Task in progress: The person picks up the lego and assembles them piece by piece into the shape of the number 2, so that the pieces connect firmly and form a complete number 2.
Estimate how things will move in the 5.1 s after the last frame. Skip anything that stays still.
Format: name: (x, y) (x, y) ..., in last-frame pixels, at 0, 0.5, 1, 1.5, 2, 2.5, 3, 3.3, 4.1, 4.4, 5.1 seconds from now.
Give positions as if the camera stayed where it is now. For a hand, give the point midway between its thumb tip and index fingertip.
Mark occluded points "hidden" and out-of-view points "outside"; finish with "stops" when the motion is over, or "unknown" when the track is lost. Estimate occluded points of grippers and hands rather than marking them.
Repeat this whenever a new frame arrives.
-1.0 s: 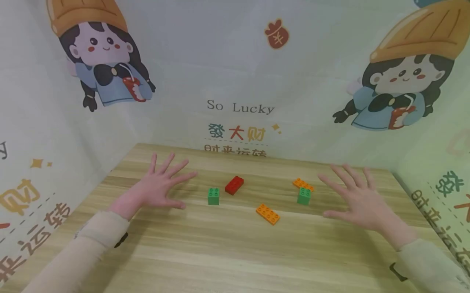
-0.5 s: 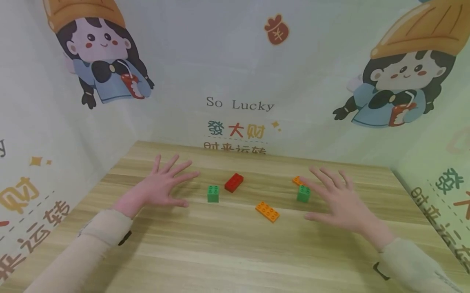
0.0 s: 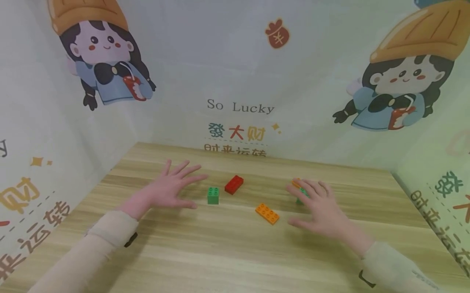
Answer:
flat orange lego plate: (267, 214) (267, 214) (267, 214) (267, 214) (267, 213) (262, 216) (257, 220) stops
left hand: (199, 187) (204, 190) (206, 191) (208, 190) (210, 191) stops
right hand: (278, 199) (267, 203) (264, 206) (263, 210) (263, 211) (260, 213) (255, 216) stops

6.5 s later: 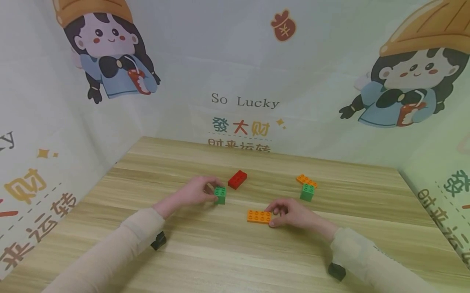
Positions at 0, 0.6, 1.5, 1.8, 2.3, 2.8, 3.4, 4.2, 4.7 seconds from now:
green square lego brick: (220, 195) (224, 196) (230, 198) (233, 200) (237, 204) (243, 205) (246, 205) (249, 207) (250, 207)
left hand: (216, 190) (220, 190) (225, 192) (228, 193) (232, 196) (237, 198) (240, 198) (242, 200) (244, 200)

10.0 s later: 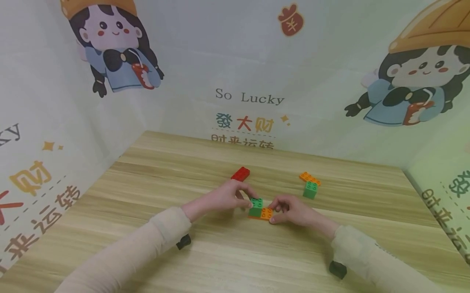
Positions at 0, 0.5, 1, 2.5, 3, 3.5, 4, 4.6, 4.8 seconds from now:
left hand: (249, 198) (248, 199) (249, 199) (249, 199) (249, 199) (246, 192) (240, 171) (237, 165) (236, 165)

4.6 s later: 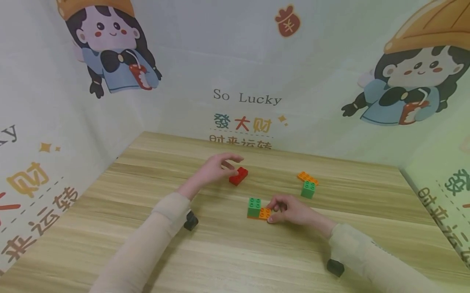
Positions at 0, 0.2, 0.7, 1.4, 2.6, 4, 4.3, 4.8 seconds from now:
left hand: (235, 165) (234, 165) (233, 166) (234, 169) (233, 175) (234, 174) stops

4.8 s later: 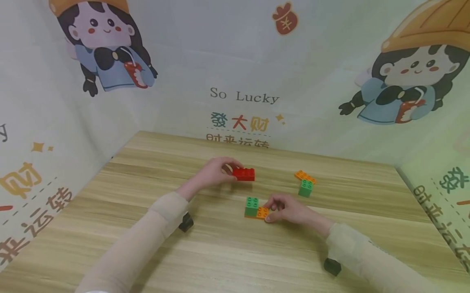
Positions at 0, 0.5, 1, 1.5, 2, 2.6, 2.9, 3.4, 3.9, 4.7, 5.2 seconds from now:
red rectangular lego brick: (244, 174) (246, 175) (250, 178) (252, 178) (255, 184) (257, 192) (257, 194) (258, 197) stops
left hand: (234, 172) (237, 172) (240, 175) (240, 176) (242, 181) (244, 188) (244, 190) (245, 193) stops

